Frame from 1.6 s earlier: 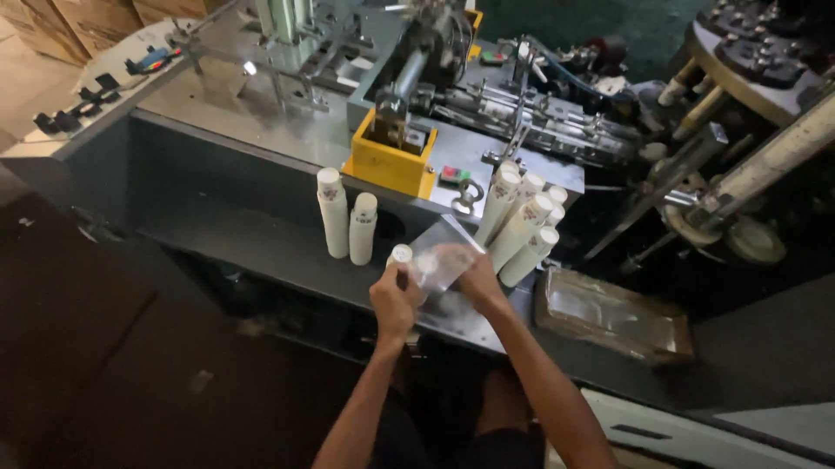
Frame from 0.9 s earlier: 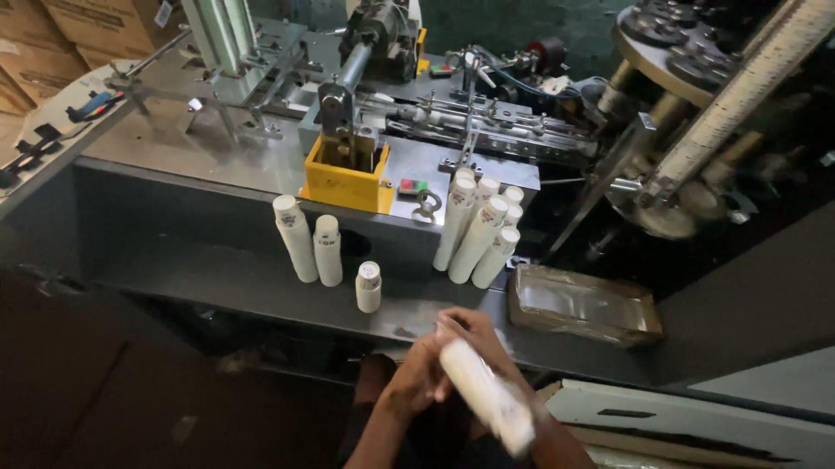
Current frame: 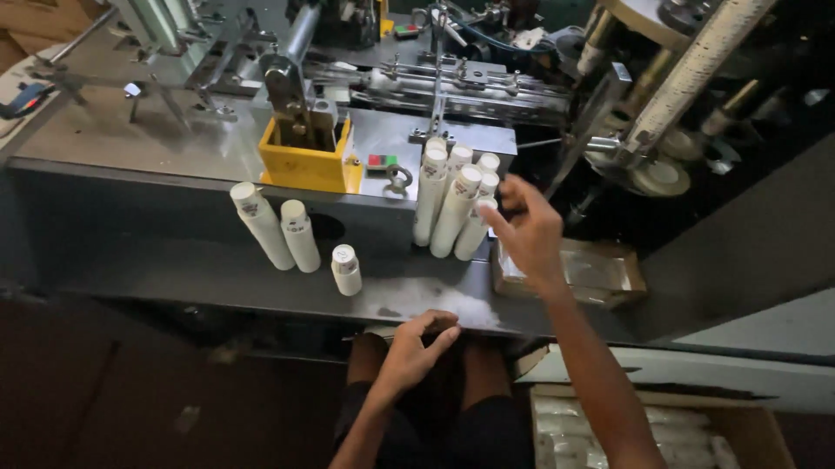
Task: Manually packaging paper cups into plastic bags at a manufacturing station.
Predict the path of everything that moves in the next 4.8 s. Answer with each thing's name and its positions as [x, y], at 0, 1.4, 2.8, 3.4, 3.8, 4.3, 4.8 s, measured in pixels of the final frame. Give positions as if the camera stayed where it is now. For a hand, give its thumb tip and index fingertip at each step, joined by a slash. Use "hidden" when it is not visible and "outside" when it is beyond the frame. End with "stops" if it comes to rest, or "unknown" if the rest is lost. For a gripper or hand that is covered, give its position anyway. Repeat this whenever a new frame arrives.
stack of paper cups: [455, 211] [455, 285] [366, 274] stops
short stack of paper cups: hidden hidden [365, 306] [406, 276] [389, 277] [400, 276] [393, 273]
short stack of paper cups: hidden hidden hidden [400, 321] [397, 317] [397, 323] [437, 303]
left hand: [455, 332]/[453, 320] [442, 318]/[426, 288] [400, 321]/[379, 302] [402, 338]/[386, 307] [401, 331]/[382, 301] [400, 338]/[385, 308] [431, 332]/[403, 296]
right hand: [479, 211]/[500, 183] [437, 313]/[438, 280] [395, 277]/[392, 256] [408, 291]/[412, 269] [401, 294]/[409, 255] [399, 294]/[405, 261] [424, 309]/[429, 293]

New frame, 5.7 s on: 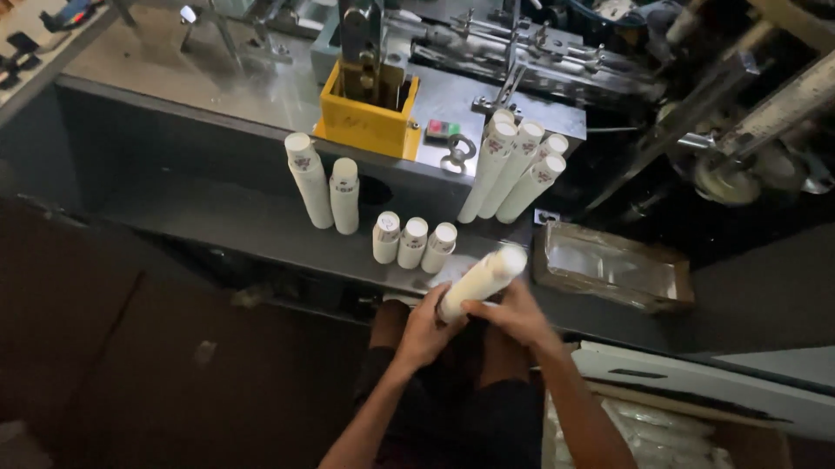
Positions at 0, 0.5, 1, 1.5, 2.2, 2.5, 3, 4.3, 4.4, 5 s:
stack of paper cups: [481, 281] [494, 252] [469, 253] stops
short stack of paper cups: [455, 297] [445, 304] [472, 296] [467, 287] [477, 260] [477, 260] [477, 260] [505, 253] [506, 253] [491, 264]
stack of paper cups: hidden hidden hidden hidden outside outside [539, 98] [494, 318] [498, 315] [539, 293]
left hand: [466, 321]/[446, 281] [457, 315]/[445, 290] [480, 317]/[468, 278] [483, 309]/[465, 277] [403, 342]/[396, 327] [410, 324]/[402, 307] [406, 267]/[369, 186] [508, 337]/[491, 306] [511, 336]/[495, 304] [510, 327]/[497, 299]
right hand: [465, 304]/[472, 272] [472, 281]/[473, 263] [472, 267]/[478, 228] [487, 286]/[490, 261] outside outside [584, 249]/[579, 198] [494, 274]/[502, 248] [494, 274]/[502, 249] [512, 324]/[520, 290]

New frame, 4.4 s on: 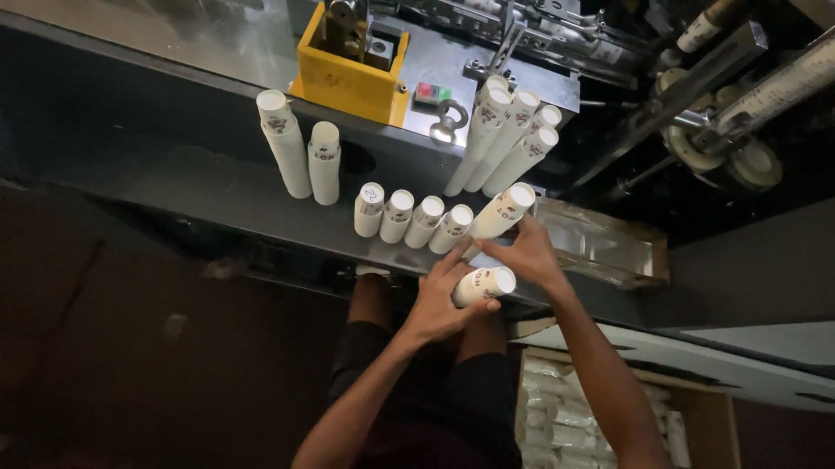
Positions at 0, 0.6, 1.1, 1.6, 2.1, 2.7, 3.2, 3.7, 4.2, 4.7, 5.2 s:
stack of paper cups: [483, 285] [525, 265] [499, 248] [512, 242] [501, 243] stops
short stack of paper cups: hidden hidden [482, 292] [500, 292] [566, 266] [522, 264] [526, 253] stops
short stack of paper cups: hidden hidden hidden hidden [493, 293] [504, 304] [519, 306] [540, 275] stops
tall stack of paper cups: hidden hidden hidden hidden hidden [826, 78] [826, 78] [826, 78] [652, 198] [495, 305] [556, 316]
left hand: [496, 307]/[480, 274] [494, 298]/[482, 269] [491, 311]/[477, 278] [510, 314]/[499, 276] [493, 312]/[494, 274] [508, 322]/[512, 285] [517, 324]/[514, 285] [428, 346]/[420, 313] [431, 314]/[429, 289] [432, 262]/[413, 206] [514, 342]/[504, 324]
right hand: [480, 244]/[489, 218] [497, 295]/[506, 261] [492, 264]/[502, 232] [520, 246]/[530, 222] [523, 296]/[531, 268] [514, 276]/[531, 246] [517, 314]/[528, 287] [671, 226]/[707, 205] outside [541, 314]/[538, 264] [544, 329]/[554, 296]

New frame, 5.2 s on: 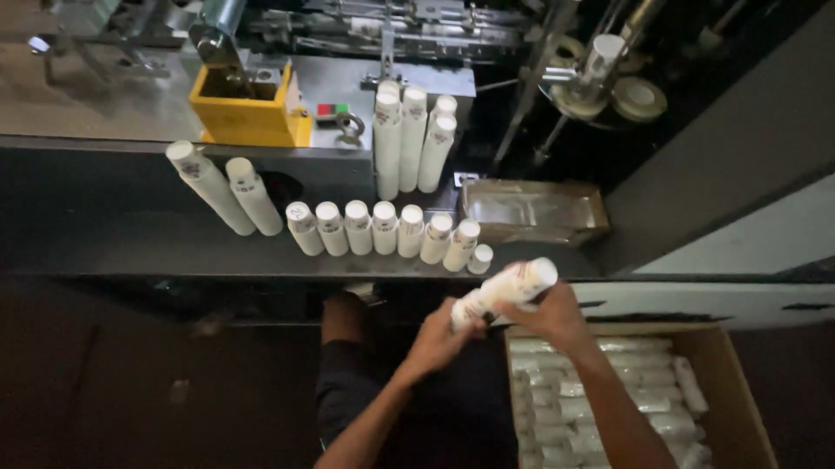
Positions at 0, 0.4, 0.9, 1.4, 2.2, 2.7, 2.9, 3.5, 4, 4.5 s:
short stack of paper cups: [480, 258] [496, 255] [497, 248] [495, 248] stops
tall stack of paper cups: [504, 292] [470, 310] [483, 282] [480, 288] [483, 119] hidden hidden hidden hidden hidden
stack of paper cups: [437, 154] [437, 154] [437, 154] [437, 154] [437, 154] [467, 90] [499, 115] [553, 256] [518, 249] [519, 247]
short stack of paper cups: hidden hidden hidden hidden hidden hidden hidden [489, 291] [495, 293] [506, 286]
left hand: [483, 327]/[472, 313] [484, 327]/[471, 302] [493, 305]/[484, 279] [490, 308]/[478, 280] [442, 301]/[416, 260] [419, 308]/[402, 276] [442, 293]/[422, 255] [501, 308]/[494, 282] [508, 308]/[499, 279] [516, 307]/[504, 279]
right hand: [499, 307]/[504, 275] [487, 275]/[499, 246] [511, 269]/[521, 247] [490, 260]/[499, 227] [454, 144]/[468, 128] [443, 132]/[465, 96] [462, 177]/[475, 147] [522, 280]/[534, 251] [506, 267]/[528, 232] [516, 289]/[525, 260]

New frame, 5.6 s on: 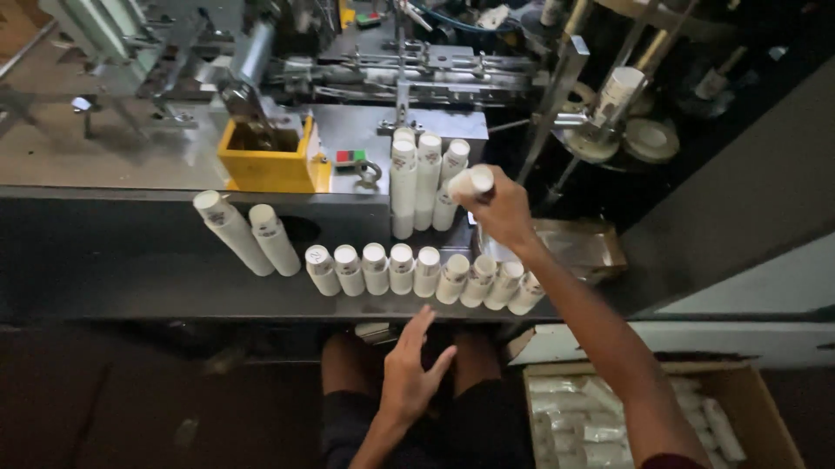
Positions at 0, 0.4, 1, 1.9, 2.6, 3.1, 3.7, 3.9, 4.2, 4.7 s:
stack of paper cups: [527, 293] [527, 293] [527, 293] [527, 293] [520, 302] [539, 358] hidden hidden hidden hidden
clear plastic bag: hidden hidden [534, 239] [414, 333] [515, 278] [539, 358] hidden hidden hidden hidden
clear plastic bag: hidden hidden hidden hidden hidden hidden hidden hidden [542, 239] [496, 295]
left hand: [452, 348]/[424, 308] [403, 411]/[386, 378] [496, 312]/[466, 258] [501, 323]/[482, 335] [512, 300]/[505, 298] [481, 303]/[504, 305] [509, 352]/[507, 338] [501, 338]/[499, 328] [497, 346]/[496, 334] [473, 289]/[467, 297]
right hand: [458, 200]/[473, 173] [487, 207]/[498, 189] [574, 246]/[559, 240] [487, 375]/[477, 365] [539, 296]/[538, 298] [511, 314]/[503, 306] [538, 380]/[531, 361] [550, 274]/[548, 269] [538, 236]/[535, 239] [525, 300]/[525, 281]

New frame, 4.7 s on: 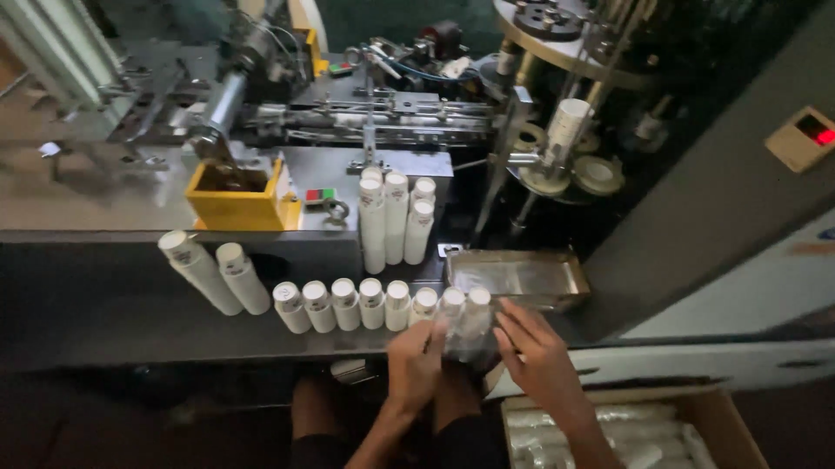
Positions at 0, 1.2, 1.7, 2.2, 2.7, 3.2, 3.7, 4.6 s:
short stack of paper cups: [476, 313] [476, 313] [491, 334] [489, 407] hidden hidden hidden hidden
clear plastic bag: [467, 334] [447, 310] [495, 332] [487, 419] hidden hidden hidden hidden
clear plastic bag: hidden hidden hidden hidden hidden [494, 282] [438, 366] [385, 375]
left hand: [445, 328]/[439, 337] [456, 320]/[453, 304] [453, 338]/[456, 338] [466, 367]/[461, 364] [473, 378]/[472, 369] [459, 343]/[443, 311] [415, 366]/[412, 376] [435, 348]/[430, 374]
right hand: [494, 338]/[493, 319] [491, 285]/[482, 285] [486, 348]/[483, 335] [467, 403]/[470, 375] [503, 297]/[505, 297] [516, 299]/[505, 291] [547, 265]/[551, 259] [460, 372]/[448, 366]

